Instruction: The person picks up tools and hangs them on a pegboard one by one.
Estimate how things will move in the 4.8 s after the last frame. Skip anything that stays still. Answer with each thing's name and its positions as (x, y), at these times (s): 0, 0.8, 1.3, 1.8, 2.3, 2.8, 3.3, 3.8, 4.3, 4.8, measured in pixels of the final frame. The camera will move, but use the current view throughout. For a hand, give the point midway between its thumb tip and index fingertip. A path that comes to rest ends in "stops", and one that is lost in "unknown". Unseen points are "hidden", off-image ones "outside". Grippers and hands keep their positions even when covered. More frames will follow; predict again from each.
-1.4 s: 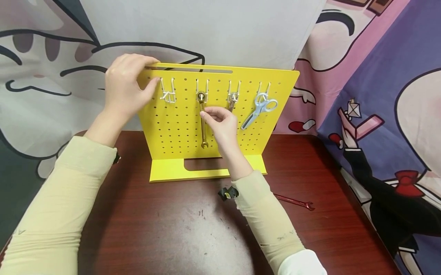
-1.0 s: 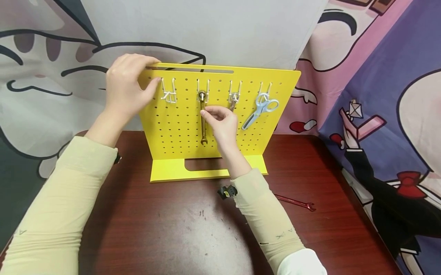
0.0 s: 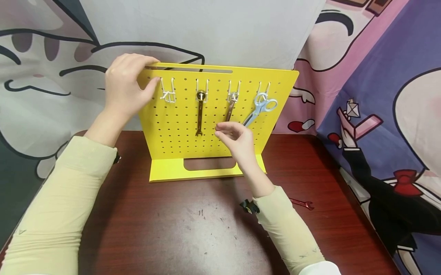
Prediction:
red combination wrench: (292, 201) (292, 201) (292, 201) (292, 201) (292, 201) (285, 197) (285, 197) (284, 197) (279, 195) (266, 183)
right hand: (215, 129) (248, 160) (266, 177) (274, 189) (278, 195) (279, 198) (279, 198) (278, 198) (274, 194) (260, 183)

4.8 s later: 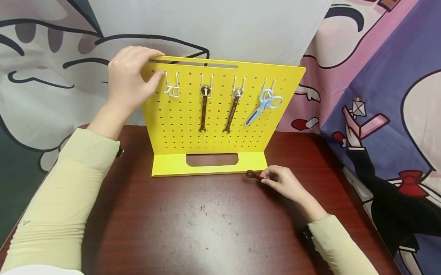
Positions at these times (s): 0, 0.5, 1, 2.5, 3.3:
red combination wrench: (271, 181) (246, 169) (218, 154) (179, 117) hidden
right hand: (262, 181) (237, 167) (210, 150) (174, 106) unknown

